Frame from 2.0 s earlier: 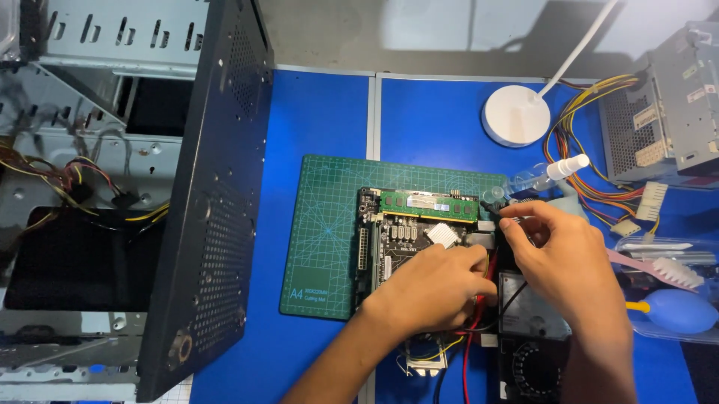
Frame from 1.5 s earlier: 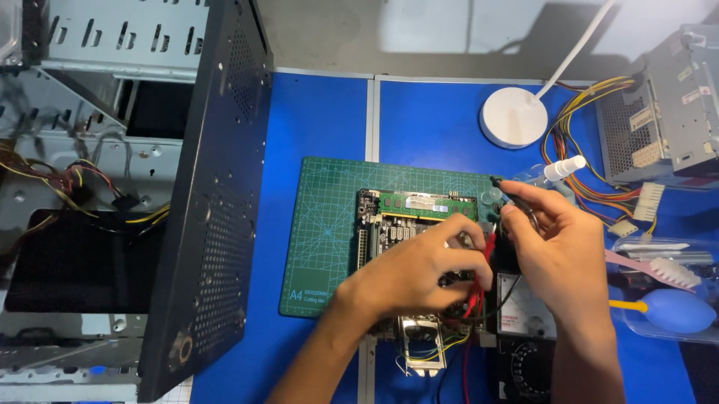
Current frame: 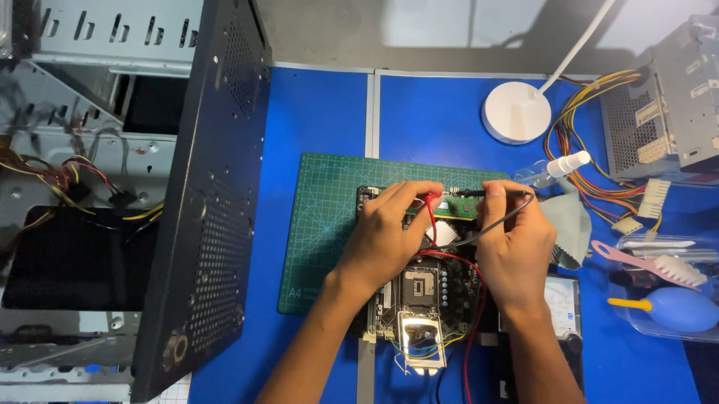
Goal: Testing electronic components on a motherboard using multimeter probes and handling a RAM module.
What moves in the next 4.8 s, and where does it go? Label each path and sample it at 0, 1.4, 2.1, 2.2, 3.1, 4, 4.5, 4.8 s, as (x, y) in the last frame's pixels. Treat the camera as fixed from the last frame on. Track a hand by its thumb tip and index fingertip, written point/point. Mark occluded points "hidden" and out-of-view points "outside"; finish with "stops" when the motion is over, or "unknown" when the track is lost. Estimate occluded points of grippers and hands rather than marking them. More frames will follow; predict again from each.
red multimeter probe: (431, 198) (426, 200) (428, 198) (427, 196) (425, 193) (422, 193) stops
black multimeter probe: (483, 193) (473, 206) (469, 205) (470, 204) (470, 205) (467, 204) (461, 199) (458, 199)
left hand: (435, 201)/(443, 189) (427, 207)/(442, 206) (429, 207)/(441, 205) (429, 206)/(438, 202) (430, 205)/(435, 203) stops
right hand: (498, 186)/(487, 188) (483, 186)/(472, 201) (480, 187)/(469, 200) (480, 187)/(469, 200) (481, 185)/(471, 200) (477, 184)/(466, 199) (473, 185)/(461, 194) (470, 186)/(458, 194)

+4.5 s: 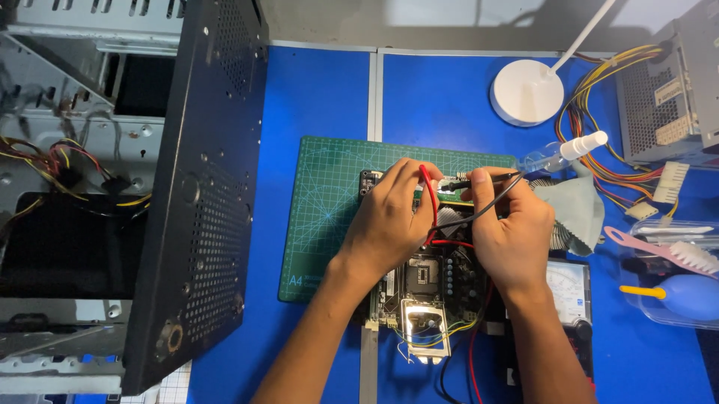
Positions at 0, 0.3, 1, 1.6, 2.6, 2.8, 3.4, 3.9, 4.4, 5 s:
red multimeter probe: (425, 173) (425, 174) (423, 175) (423, 174) (423, 175) (423, 175) (424, 176) (424, 176) (422, 176) (402, 169)
left hand: (430, 181)/(439, 185) (428, 182)/(439, 187) (427, 182)/(438, 187) (428, 183)/(439, 188) (428, 182)/(437, 189) (427, 182)/(436, 191) (428, 182)/(438, 189) (430, 182)/(438, 188) (426, 183)/(436, 187) (413, 175)/(418, 177)

